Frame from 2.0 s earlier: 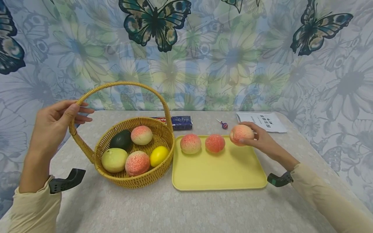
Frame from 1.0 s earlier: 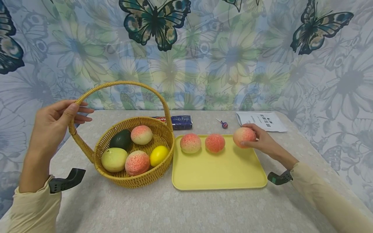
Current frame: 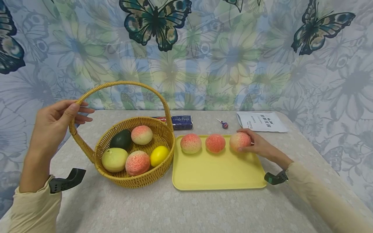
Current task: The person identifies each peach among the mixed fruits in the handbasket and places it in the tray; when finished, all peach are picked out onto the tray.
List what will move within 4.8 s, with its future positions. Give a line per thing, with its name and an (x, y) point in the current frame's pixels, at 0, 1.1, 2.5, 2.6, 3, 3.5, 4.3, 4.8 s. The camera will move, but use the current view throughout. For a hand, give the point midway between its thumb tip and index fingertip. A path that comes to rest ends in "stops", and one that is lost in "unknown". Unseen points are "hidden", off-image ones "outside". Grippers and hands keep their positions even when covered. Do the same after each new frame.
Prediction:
right hand: (233, 140) (232, 141) (233, 129) (232, 125) (215, 119) (185, 126) (141, 139) (135, 148)

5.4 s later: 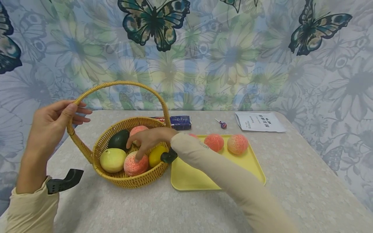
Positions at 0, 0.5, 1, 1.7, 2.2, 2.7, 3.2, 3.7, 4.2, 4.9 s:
pink speckled peach: (136, 164) (136, 165) (136, 167) (138, 164) (140, 159) (143, 154) (151, 150) (156, 146) (163, 144) (176, 146)
right hand: (127, 153) (124, 160) (125, 166) (127, 161) (127, 155) (135, 150) (142, 146) (148, 144) (156, 141) (169, 143)

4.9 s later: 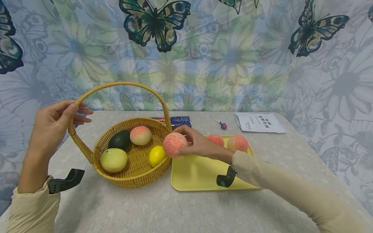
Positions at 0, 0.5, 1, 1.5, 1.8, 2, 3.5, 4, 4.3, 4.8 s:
pink speckled peach: (175, 145) (185, 151) (190, 162) (193, 166) (193, 166) (192, 167) (192, 166) (189, 167) stops
right hand: (169, 142) (177, 149) (183, 160) (186, 164) (186, 163) (185, 163) (185, 162) (177, 153) (167, 144) (147, 134)

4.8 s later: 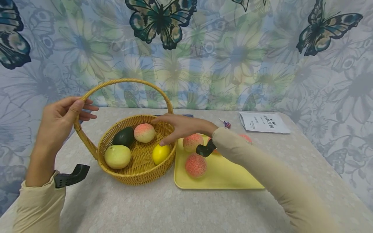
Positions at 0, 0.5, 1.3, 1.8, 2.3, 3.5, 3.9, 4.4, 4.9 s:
right hand: (151, 132) (140, 128) (135, 123) (137, 126) (138, 128) (139, 133) stops

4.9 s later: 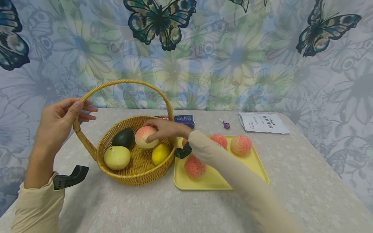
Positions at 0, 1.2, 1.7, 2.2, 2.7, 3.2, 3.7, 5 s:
pink and cream peach: (147, 137) (162, 139) (170, 140) (182, 141) (194, 148) (203, 150) (213, 150) (221, 164)
right hand: (139, 134) (157, 136) (165, 136) (177, 138) (189, 144) (197, 146) (208, 146) (217, 160)

